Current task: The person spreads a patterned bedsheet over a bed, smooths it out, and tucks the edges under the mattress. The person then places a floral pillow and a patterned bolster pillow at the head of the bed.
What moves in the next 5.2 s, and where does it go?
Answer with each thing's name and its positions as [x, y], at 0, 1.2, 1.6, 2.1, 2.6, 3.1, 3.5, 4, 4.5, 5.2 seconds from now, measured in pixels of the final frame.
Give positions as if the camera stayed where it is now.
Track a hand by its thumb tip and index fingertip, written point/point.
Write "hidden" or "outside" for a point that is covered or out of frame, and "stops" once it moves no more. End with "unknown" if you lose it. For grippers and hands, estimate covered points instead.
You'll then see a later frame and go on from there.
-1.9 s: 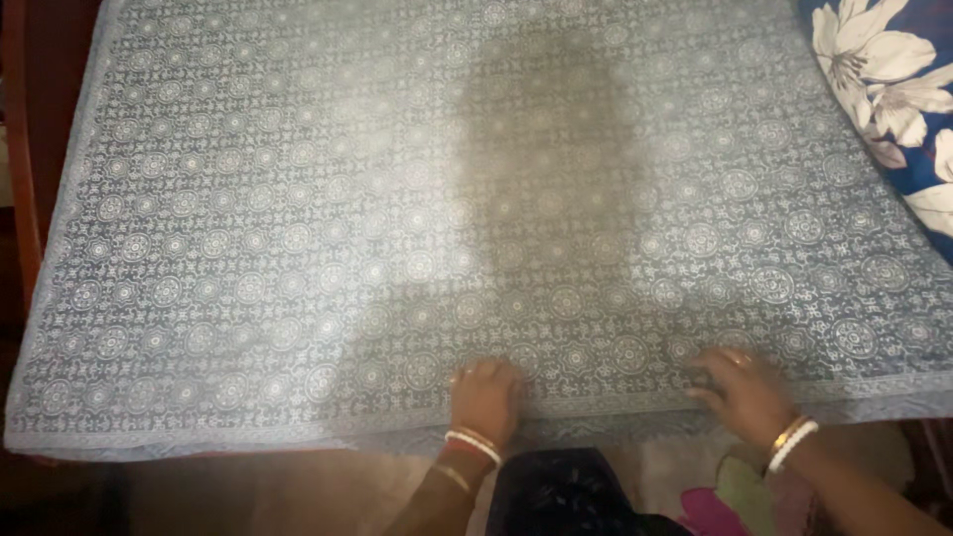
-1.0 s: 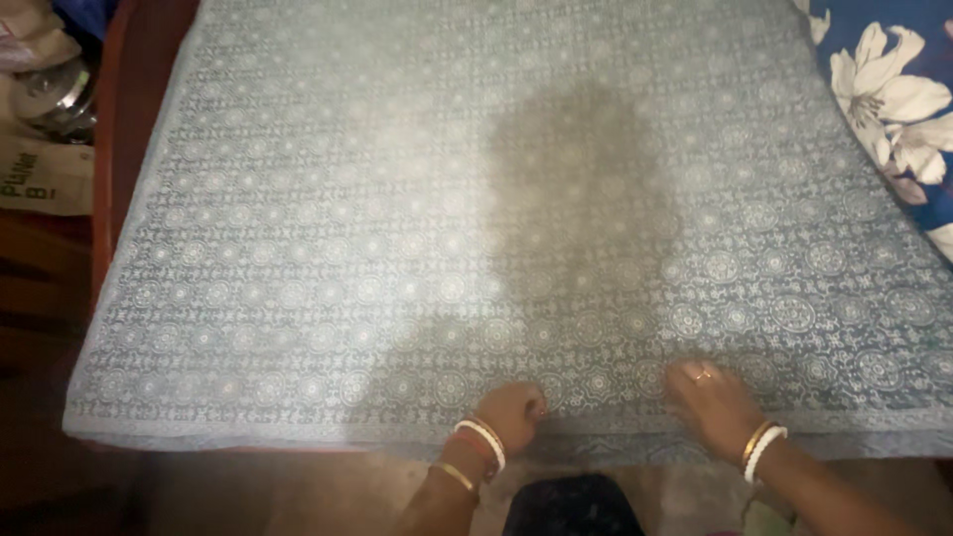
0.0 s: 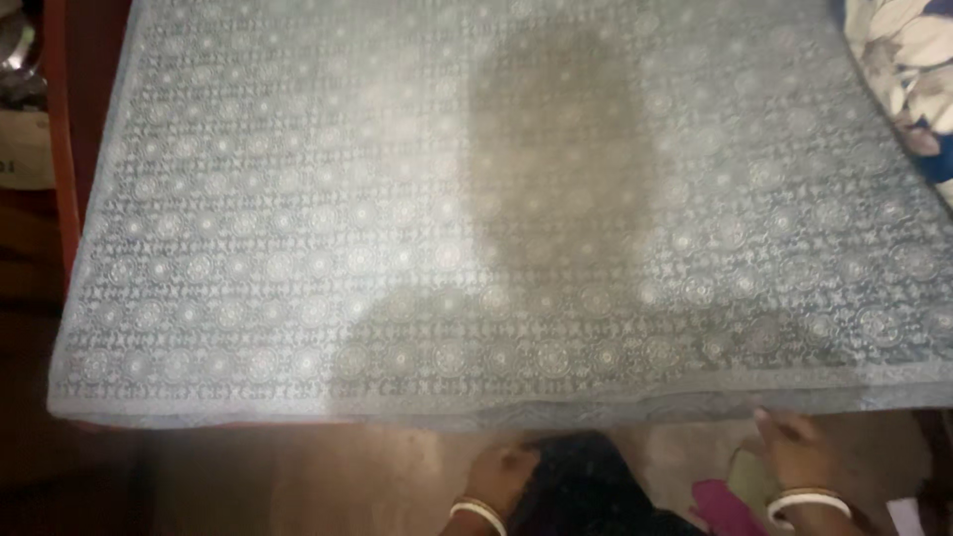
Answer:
grey-blue patterned bedsheet: [484, 208] [477, 240] [476, 245] [477, 239] [482, 247] [481, 247] [473, 256] [472, 253] [462, 258] [469, 254]
left hand: [533, 452]/[528, 459] [466, 416]/[475, 427] [457, 411]/[465, 418] [497, 421]/[498, 424] [501, 443]/[494, 448] [504, 456]/[501, 454] [484, 419]/[490, 428] [501, 462]/[500, 452] [542, 420]/[546, 430] [547, 415]/[549, 424]
right hand: [745, 420]/[752, 418] [722, 425]/[721, 425] [722, 402]/[719, 401] [718, 403]/[710, 402] [708, 428]/[710, 434] [691, 446]/[693, 460] [671, 418]/[665, 428] [621, 375]/[609, 412] [620, 371]/[614, 393] [634, 377]/[632, 391]

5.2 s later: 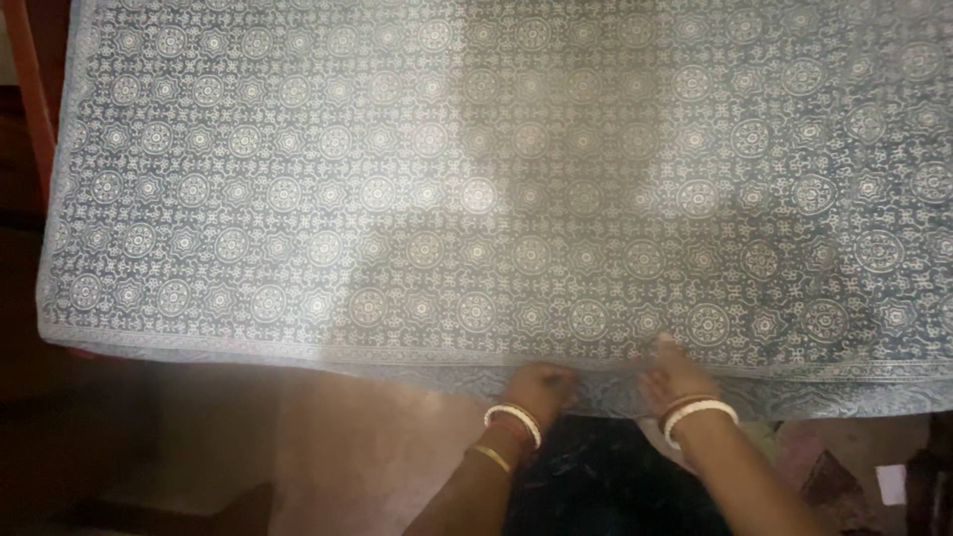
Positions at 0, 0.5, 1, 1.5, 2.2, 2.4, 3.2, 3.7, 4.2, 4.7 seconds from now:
grey-blue patterned bedsheet: [499, 194] [495, 190] [496, 189] [498, 193] [497, 195] [494, 195] [496, 201] [474, 191] [479, 187] [464, 190]
left hand: [574, 378]/[574, 385] [580, 395]/[578, 393] [577, 378]/[575, 372] [572, 393]/[567, 365] [576, 418]/[569, 373] [575, 425]/[567, 376] [579, 416]/[568, 373] [571, 403]/[563, 367] [507, 422]/[502, 373] [492, 381]/[482, 367]
right hand: [666, 341]/[659, 354] [694, 333]/[697, 347] [702, 341]/[694, 343] [696, 350]/[688, 347] [619, 405]/[634, 367] [611, 391]/[628, 375] [587, 402]/[594, 375] [578, 392]/[581, 371] [574, 398]/[584, 368] [568, 403]/[578, 362]

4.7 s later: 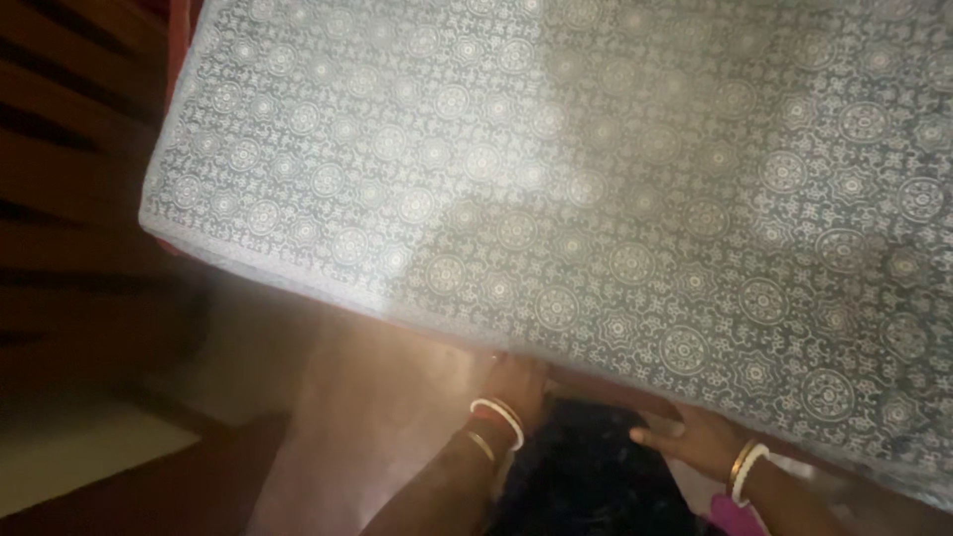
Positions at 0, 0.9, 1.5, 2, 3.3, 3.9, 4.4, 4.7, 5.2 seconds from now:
grey-blue patterned bedsheet: [573, 186] [579, 194] [558, 192] [551, 176] [613, 167] [639, 166] [681, 162] [710, 147] [777, 134]
left hand: [550, 392]/[541, 374] [540, 423]/[549, 388] [554, 423]/[544, 377] [488, 405]/[467, 351] [542, 396]/[528, 371] [754, 342]/[718, 257] [734, 330]/[708, 264] [724, 330]/[703, 264] [705, 336]/[685, 270]
right hand: [634, 440]/[649, 398] [620, 446]/[627, 403] [574, 428]/[577, 371] [569, 424]/[576, 364] [658, 477]/[658, 422] [933, 354]/outside [937, 372]/outside [934, 367]/outside [938, 366]/outside

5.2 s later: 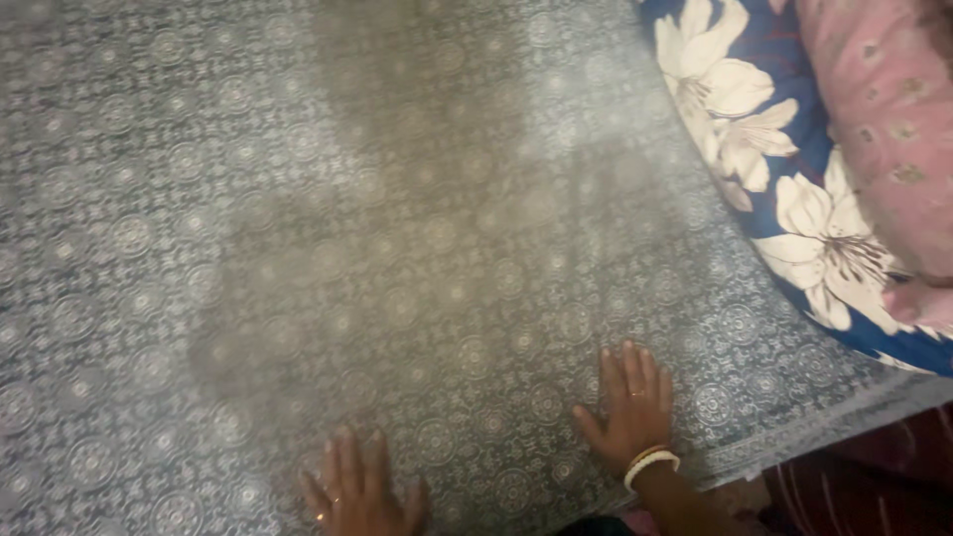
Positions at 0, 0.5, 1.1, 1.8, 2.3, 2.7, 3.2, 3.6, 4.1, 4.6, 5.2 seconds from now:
grey-blue patterned bedsheet: [380, 268] [389, 258] [410, 252] [487, 305] [423, 360] [396, 374] [384, 327] [401, 326] [396, 319] [420, 327] [443, 333]
left hand: [418, 481]/[374, 427] [418, 483]/[374, 433] [415, 472]/[373, 434] [404, 478]/[361, 432] [461, 500]/[390, 495] outside [587, 517]/[578, 506] [585, 491]/[577, 490] [580, 477]/[583, 466] [599, 489]/[593, 475] [646, 469]/[633, 452]
right hand: [576, 408]/[609, 351] [577, 404]/[611, 347] [580, 406]/[616, 350] [588, 410]/[621, 354] [618, 454]/[619, 377] [738, 489]/[733, 460] [783, 423]/[763, 416] [798, 419]/[790, 420] [790, 406]/[775, 403] [809, 402]/[792, 413] [793, 432]/[787, 420]

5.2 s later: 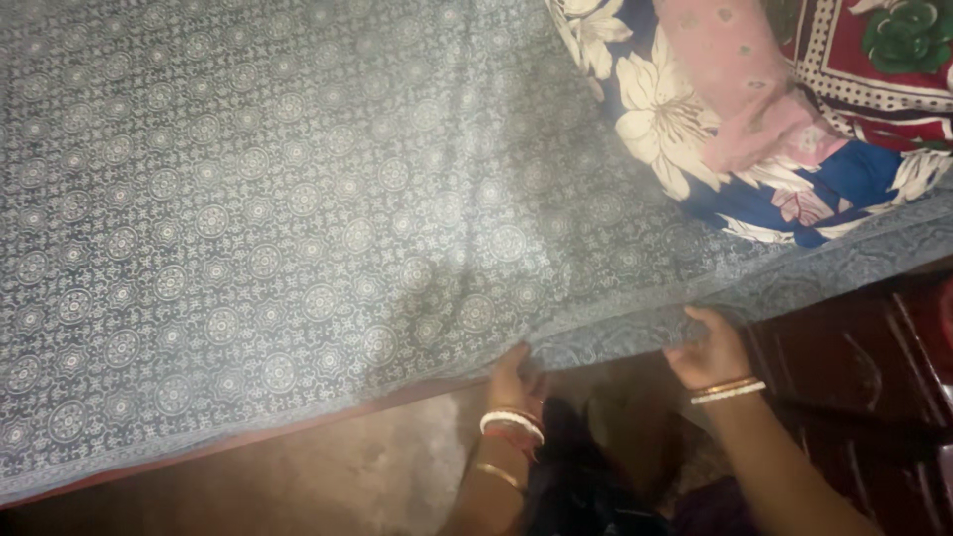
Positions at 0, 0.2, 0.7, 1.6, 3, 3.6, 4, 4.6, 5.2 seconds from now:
grey-blue patterned bedsheet: [335, 216] [340, 217] [350, 219] [345, 226] [342, 235] [347, 230] [353, 230] stops
left hand: [521, 347]/[523, 342] [523, 346]/[523, 345] [541, 365]/[554, 366] [547, 369]/[557, 384] [516, 372]/[515, 372] [517, 372]/[508, 349] [523, 392]/[525, 380] [524, 396]/[523, 382] [522, 400]/[522, 377]
right hand: [681, 323]/[684, 317] [683, 315]/[685, 314] [674, 368]/[688, 323] [693, 320]/[696, 328] [641, 288]/[655, 298] [645, 286]/[657, 295] [651, 304]/[646, 315] [619, 344]/[645, 350] [612, 388]/[617, 344]

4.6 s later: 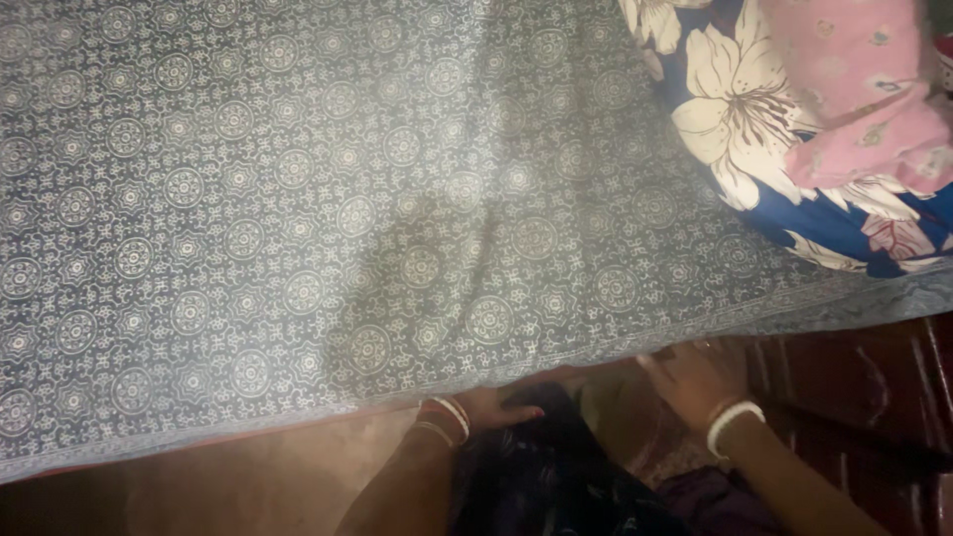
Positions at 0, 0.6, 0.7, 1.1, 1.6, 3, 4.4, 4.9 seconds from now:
grey-blue patterned bedsheet: [365, 211] [357, 215] [358, 215] [360, 210] [343, 219] [321, 218] [306, 203] [292, 221]
left hand: [537, 417]/[533, 393] [534, 420]/[532, 388] [536, 421]/[532, 396] [539, 425]/[540, 391] [536, 427]/[536, 398] [474, 416]/[452, 395] [477, 449]/[480, 425] [527, 331]/[483, 258]
right hand: [647, 364]/[673, 371] [637, 416]/[646, 365] [625, 399]/[647, 356] [607, 390]/[634, 337] [596, 412]/[612, 367] [542, 404]/[556, 357] [550, 402]/[558, 358] [641, 298]/[665, 238]

